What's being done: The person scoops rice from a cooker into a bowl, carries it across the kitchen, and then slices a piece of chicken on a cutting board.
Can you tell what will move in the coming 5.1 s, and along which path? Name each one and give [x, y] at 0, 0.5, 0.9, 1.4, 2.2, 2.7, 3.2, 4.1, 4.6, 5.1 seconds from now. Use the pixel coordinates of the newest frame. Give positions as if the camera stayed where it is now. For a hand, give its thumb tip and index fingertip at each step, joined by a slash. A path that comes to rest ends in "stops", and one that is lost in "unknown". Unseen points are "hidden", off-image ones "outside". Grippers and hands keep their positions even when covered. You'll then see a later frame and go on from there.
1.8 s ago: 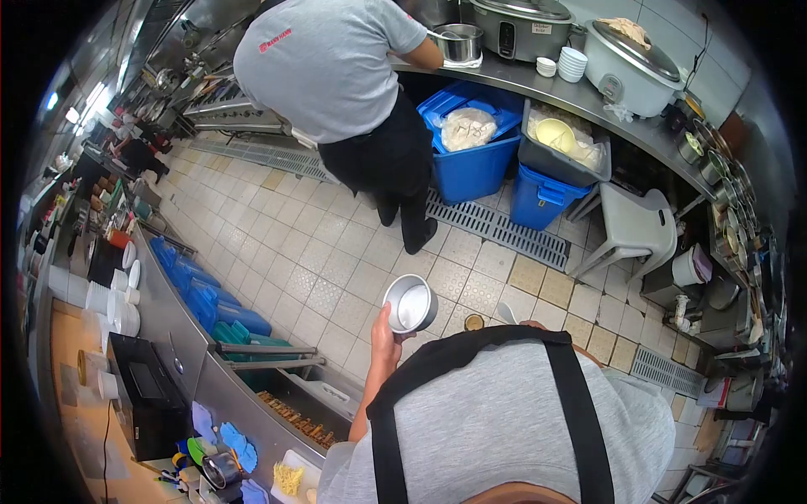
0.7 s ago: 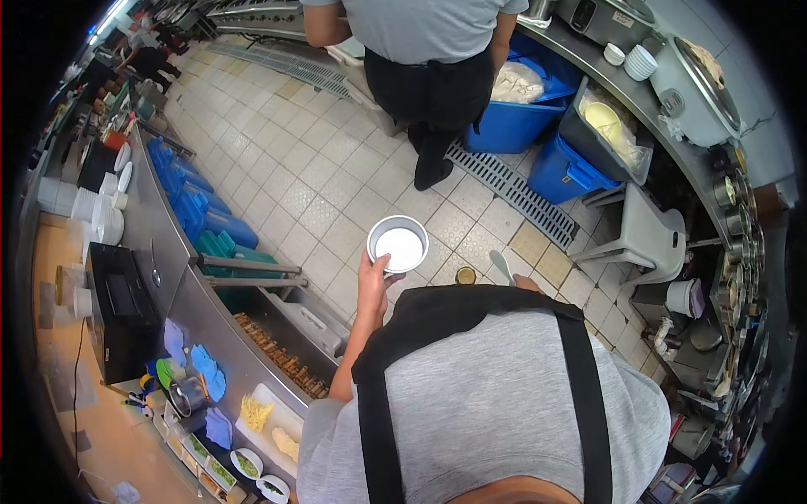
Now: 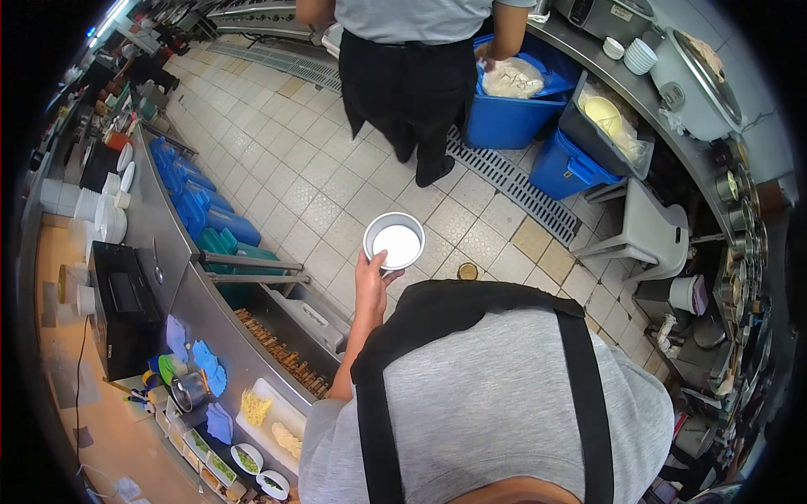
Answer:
small round metal bowl: [393, 241] [395, 236] [370, 235] [373, 189] [436, 71] [435, 60] [430, 8] outside stops
white plastic rice paddle: [503, 255] [507, 257] [495, 263] [514, 206] [562, 104] [556, 112] [541, 102] outside outside outside
left hand: [384, 252]/[379, 241] [384, 247]/[381, 236] [360, 246]/[357, 235] [364, 195]/[362, 190] [433, 63]/[425, 73] [430, 53]/[423, 60] [421, 3]/[421, 7] outside stops
right hand: [507, 290]/[508, 290] [513, 280]/[518, 283] [502, 284]/[507, 285] [499, 219]/[497, 220] [544, 100]/[546, 104] [540, 108]/[538, 114] [530, 105]/[530, 117] outside outside outside

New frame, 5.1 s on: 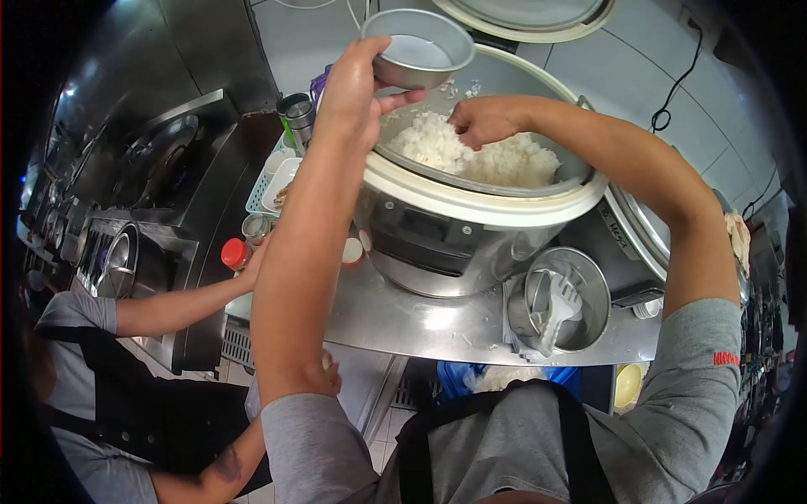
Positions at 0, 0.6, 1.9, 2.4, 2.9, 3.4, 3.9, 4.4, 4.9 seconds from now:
small round metal bowl: [417, 48] [436, 77] [403, 54] [420, 68] [433, 70] [432, 77] [427, 75] [439, 68] [423, 61]
white plastic rice paddle: [444, 139] [455, 43] [483, 140] [476, 28] [446, 44] [443, 51] [437, 54] [466, 47] [451, 44]
left hand: [391, 35]/[396, 41] [404, 43]/[411, 60] [370, 35]/[382, 42] [394, 42]/[390, 46] [394, 45]/[407, 52] [391, 41]/[407, 53] [386, 40]/[405, 53] [391, 40]/[410, 37] [386, 36]/[391, 32]
right hand: [468, 146]/[475, 144] [505, 39]/[506, 36] [497, 145]/[513, 146] [515, 48]/[514, 43] [520, 66]/[467, 40] [532, 75]/[471, 53] [527, 77]/[468, 61] [523, 83]/[487, 38] [500, 87]/[479, 53]

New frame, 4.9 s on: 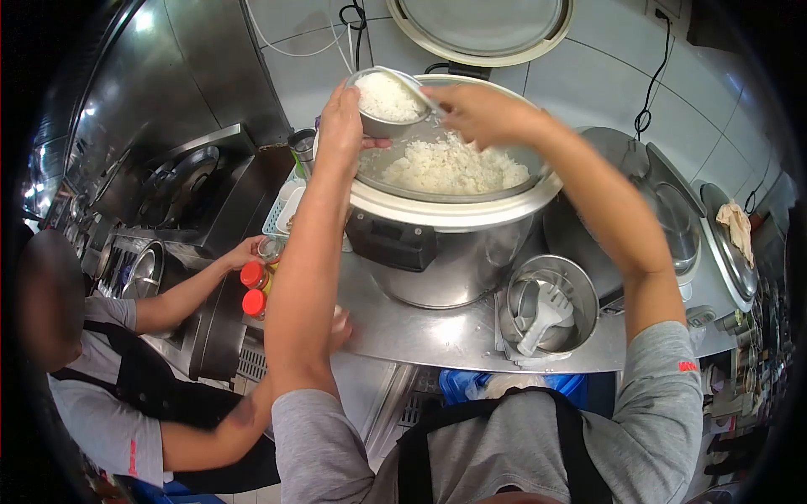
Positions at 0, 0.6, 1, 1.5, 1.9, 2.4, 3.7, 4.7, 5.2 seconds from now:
small round metal bowl: [387, 102] [404, 105] [376, 90] [302, 310] [426, 343] [441, 339] [441, 341] [437, 343] [452, 380]
white plastic rice paddle: [406, 86] [594, 16] outside [544, 219] [469, 354] [448, 337] [446, 339] [449, 327] [556, 314]
large hinged rice cooker lid: [479, 20] outside outside [435, 157] hidden hidden hidden hidden [512, 188]
left hand: [354, 87]/[363, 80] [363, 87]/[379, 86] [331, 86]/[351, 85] [274, 330]/[281, 308] [407, 350]/[403, 336] [421, 352]/[414, 337] [420, 354]/[413, 337] [429, 357]/[414, 337] [436, 391]/[431, 367]
right hand: [446, 115]/[431, 88] [573, 10]/[573, 10] outside [558, 176]/[536, 153] [498, 380]/[491, 356] [461, 358]/[453, 345] [461, 356]/[458, 340] [476, 360]/[470, 329] [615, 364]/[620, 342]

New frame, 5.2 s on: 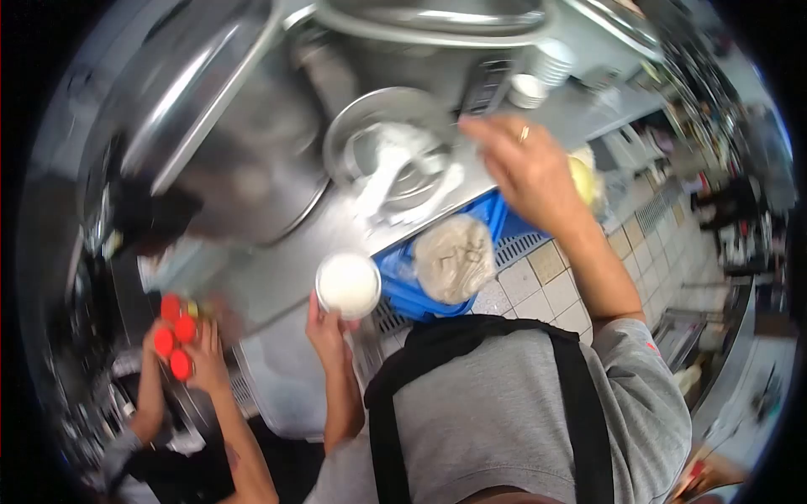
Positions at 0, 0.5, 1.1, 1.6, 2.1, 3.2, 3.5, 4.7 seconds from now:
small round metal bowl: [348, 285] [630, 319] [698, 262] [733, 273] [738, 233] [759, 220] [766, 219] [766, 226]
left hand: [338, 307]/[321, 287] [599, 319]/[598, 292] [686, 254]/[685, 239] [725, 263]/[724, 258] [732, 227]/[729, 220] [755, 216]/[755, 213] [763, 215]/[763, 213] [762, 235]/[762, 237]
right hand: [491, 161]/[472, 131] [609, 375]/[608, 367] [680, 335]/[680, 329] [709, 324]/[707, 322] [747, 268]/[747, 268] [763, 249]/[762, 247] [764, 253]/[763, 253] [765, 258]/[764, 258]

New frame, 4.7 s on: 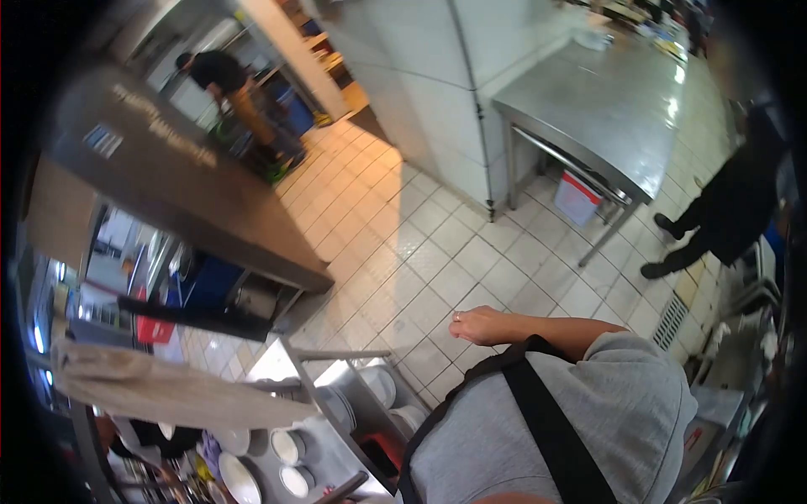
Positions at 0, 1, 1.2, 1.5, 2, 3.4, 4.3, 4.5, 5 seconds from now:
black-handled chef's knife: hidden hidden hidden hidden [670, 52] [670, 52] [670, 42] [675, 34] [681, 39]
left hand: [317, 447]/[312, 441] [567, 297]/[562, 292] [610, 189]/[604, 184] [660, 134]/[658, 133] [678, 110]/[676, 109] [672, 51]/[669, 47] [663, 47]/[659, 43] [663, 46]/[660, 42] [673, 51]/[669, 48]
right hand: [464, 335]/[462, 334] [658, 248]/[656, 247] [676, 218]/[674, 217] [707, 202]/[706, 200] [729, 155]/[728, 154] [688, 60]/[684, 53] [683, 44]/[676, 44] [688, 42]/[681, 40] [690, 47]/[688, 47]

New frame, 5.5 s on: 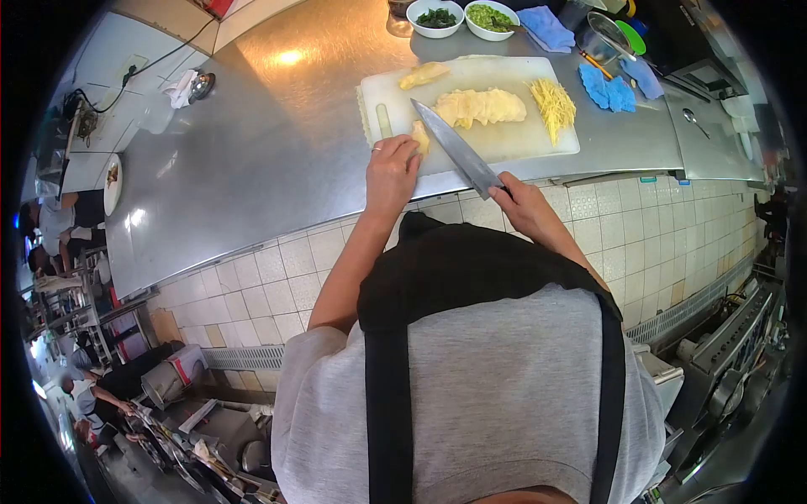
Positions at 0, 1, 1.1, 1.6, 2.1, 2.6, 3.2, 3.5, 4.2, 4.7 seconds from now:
black-handled chef's knife: [465, 157] [451, 151] [449, 150] [444, 148] [439, 148] [440, 151] [446, 174] [452, 181] [463, 157] [455, 156]
left hand: [417, 158]/[416, 145] [416, 157]/[416, 146] [415, 157]/[416, 145] [416, 157]/[418, 146] [417, 158]/[419, 147] [417, 158]/[417, 148] [414, 149]/[414, 139] [422, 127]/[424, 118] [413, 149]/[414, 141] [421, 152]/[421, 142]
right hand: [494, 190]/[501, 192] [477, 176]/[486, 181] [475, 174]/[483, 179] [466, 169]/[475, 173] [459, 168]/[467, 172] [457, 177]/[468, 181] [466, 200]/[474, 203] [472, 205]/[481, 210] [484, 188]/[490, 191] [478, 182]/[486, 187]

